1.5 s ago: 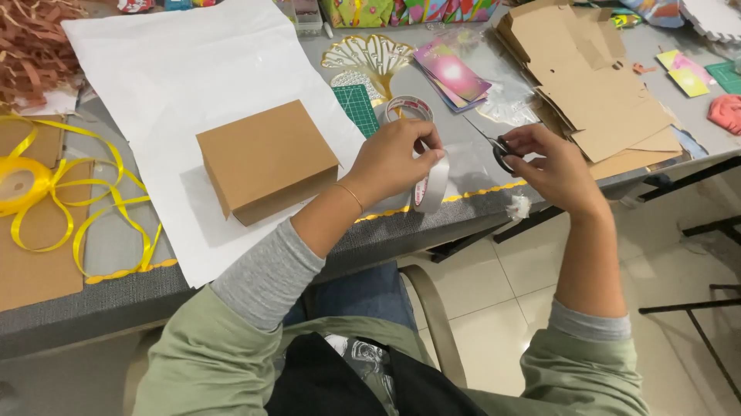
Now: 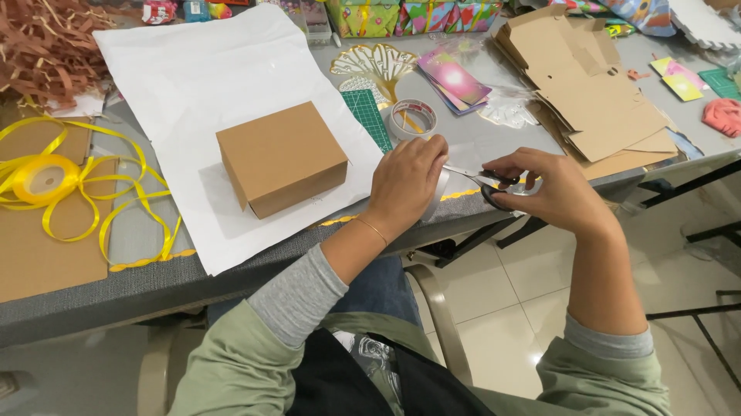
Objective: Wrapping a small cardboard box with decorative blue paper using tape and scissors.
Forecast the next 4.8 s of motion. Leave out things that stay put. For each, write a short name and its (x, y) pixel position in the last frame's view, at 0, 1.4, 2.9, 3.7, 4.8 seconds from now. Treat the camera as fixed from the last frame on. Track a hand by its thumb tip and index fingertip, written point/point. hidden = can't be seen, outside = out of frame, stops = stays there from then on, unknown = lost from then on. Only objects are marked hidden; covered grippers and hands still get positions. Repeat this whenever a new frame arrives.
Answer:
black-handled scissors: (484, 181) (472, 168) stops
clear tape roll: (435, 194) (432, 185) (417, 161) stops
small piece of clear tape: hidden (425, 144) (336, 244) (252, 153) (253, 101)
left hand: (443, 156)/(438, 162) (422, 144)/(421, 144) (288, 250)/(279, 227) (272, 220)/(277, 233) (268, 220)/(268, 227)
right hand: (494, 197)/(485, 171) (422, 222)/(436, 150) (335, 240)/(343, 243) (301, 183)/(257, 154) (273, 150)/(255, 104)

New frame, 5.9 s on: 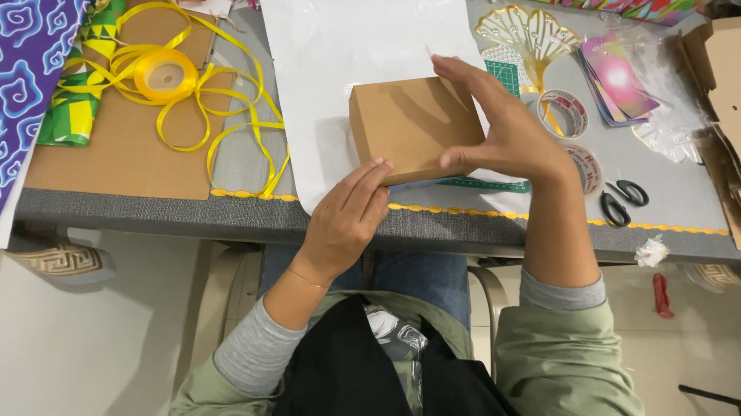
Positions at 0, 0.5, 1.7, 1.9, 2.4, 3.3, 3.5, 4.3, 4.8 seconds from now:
small piece of clear tape: (435, 58) (441, 92) (431, 197) (432, 197) (431, 195) (430, 196) (427, 194) (428, 182) hidden
left hand: (387, 186)/(385, 187) (383, 184)/(385, 196) (406, 180)/(411, 157) (407, 182)/(413, 157) (406, 180)/(411, 157) (406, 178)/(411, 156) (405, 179)/(411, 157) (426, 187)/(413, 158) (418, 175)/(411, 158)
right hand: (440, 163)/(438, 63) (456, 180)/(447, 98) (438, 189)/(446, 189) (438, 185)/(444, 186) (438, 185)/(445, 184) (442, 183)/(449, 183) (439, 181)/(445, 184) (438, 174)/(446, 179) (437, 169)/(442, 178)

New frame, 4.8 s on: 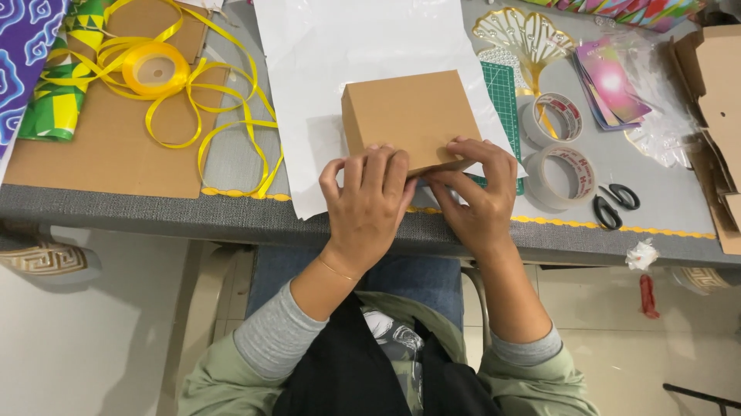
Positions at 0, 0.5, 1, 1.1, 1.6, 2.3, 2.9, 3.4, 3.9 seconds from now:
left hand: (412, 175)/(405, 158) (411, 171)/(402, 161) (411, 173)/(402, 160) (411, 173)/(401, 161) (409, 173)/(400, 160) (357, 71)/(350, 51) (365, 79)/(372, 96) (366, 87)/(373, 105) (352, 57)/(355, 51)
right hand: (430, 169)/(435, 179) (431, 171)/(437, 173) (434, 174)/(452, 169) (433, 172)/(455, 165) (436, 166)/(453, 152) (442, 184)/(448, 155) (425, 178)/(437, 151) (429, 174)/(437, 151) (423, 183)/(430, 145)

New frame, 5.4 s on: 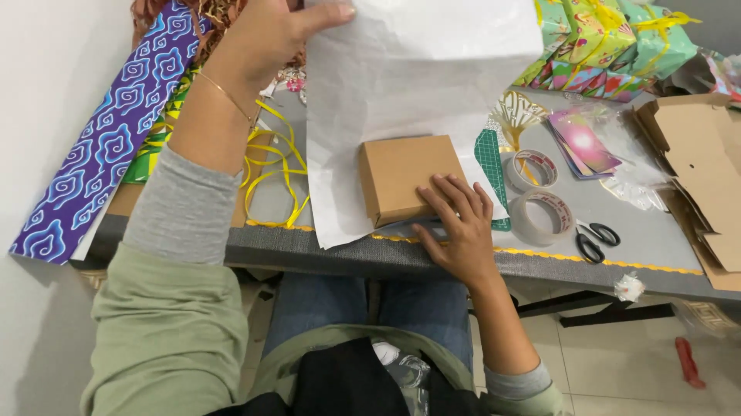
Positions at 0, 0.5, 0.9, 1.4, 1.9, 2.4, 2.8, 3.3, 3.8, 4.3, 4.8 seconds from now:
small brown cardboard box: (412, 179) (401, 205) hidden hidden hidden hidden hidden hidden hidden hidden hidden
blue cartoon wrapping paper with white back: (399, 98) (440, 164) (433, 206) (423, 207) (418, 224) (420, 230) (414, 224) (416, 224) (418, 225) (411, 224) (410, 223)
left hand: (352, 26)/outside (372, 212)/(371, 202) (377, 271)/(385, 261) (368, 277)/(383, 260) (397, 247)/(400, 216) (393, 192)/(387, 153) (394, 192)/(386, 155) (394, 193)/(386, 156) (395, 192)/(389, 150) (353, 152)/(342, 144) (314, 137)/(299, 160)
right hand: (415, 223)/(422, 190) (429, 212)/(425, 195) (426, 232)/(427, 221) (446, 298)/(442, 282) (401, 176)/(401, 145) (393, 169)/(387, 145) (420, 142)/(416, 136) (448, 141)/(447, 134) (491, 115)/(490, 119) (396, 180)/(397, 142) (394, 180)/(395, 141)

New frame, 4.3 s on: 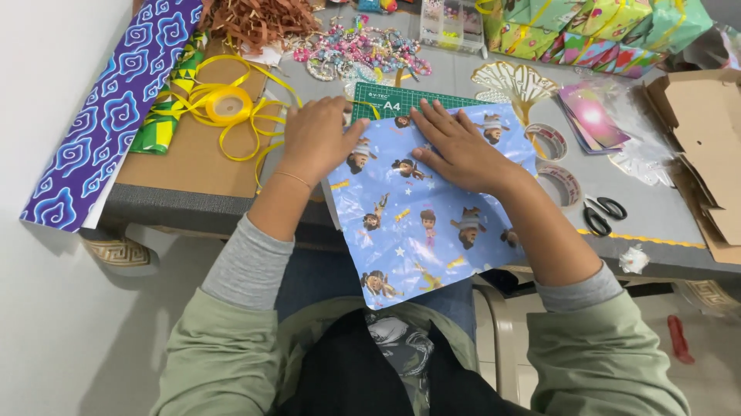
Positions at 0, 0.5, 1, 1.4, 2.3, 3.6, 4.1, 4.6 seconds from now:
blue cartoon wrapping paper with white back: (424, 199) (424, 197) (421, 200) (423, 195) (421, 168) (451, 91) (428, 78) (447, 105)
left hand: (366, 125)/(354, 118) (327, 110)/(310, 133) (319, 140)/(332, 123) (334, 106)/(342, 91) (411, 129)/(406, 138) (365, 96)/(386, 105) (362, 115)/(376, 98) (376, 142)/(390, 113)
right hand: (411, 153)/(411, 115) (409, 153)/(409, 114) (408, 154)/(409, 116) (416, 152)/(412, 108) (436, 200)/(445, 185) (579, 160)/(529, 130) (568, 129)/(551, 119) (525, 78)/(513, 81)

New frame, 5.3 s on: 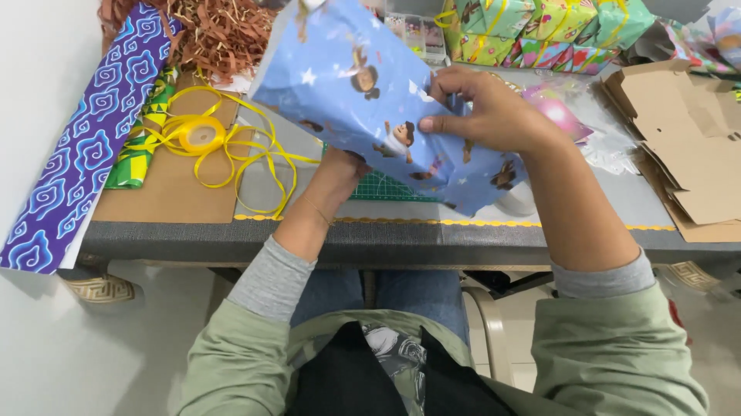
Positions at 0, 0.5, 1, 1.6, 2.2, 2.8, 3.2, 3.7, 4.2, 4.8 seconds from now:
blue cartoon wrapping paper with white back: (388, 116) (383, 170) (391, 167) (387, 168) (391, 151) (396, 150) (398, 150) (395, 152) (396, 156) (395, 158)
left hand: (361, 139)/(375, 130) (377, 187)/(373, 146) (387, 191)/(382, 157) (388, 194)/(381, 158) (371, 159)/(380, 134) (372, 153)/(357, 140) (373, 150)/(358, 143) (364, 148)/(338, 143) (310, 142)/(304, 159) (302, 147)/(290, 128)
right hand: (420, 125)/(434, 114) (394, 164)/(401, 156) (479, 222)/(492, 220) (478, 220)/(480, 235) (395, 201)/(401, 157) (423, 186)/(415, 153) (438, 149)/(436, 147) (443, 145)/(434, 145) (444, 150)/(433, 150) (443, 154)/(433, 153)

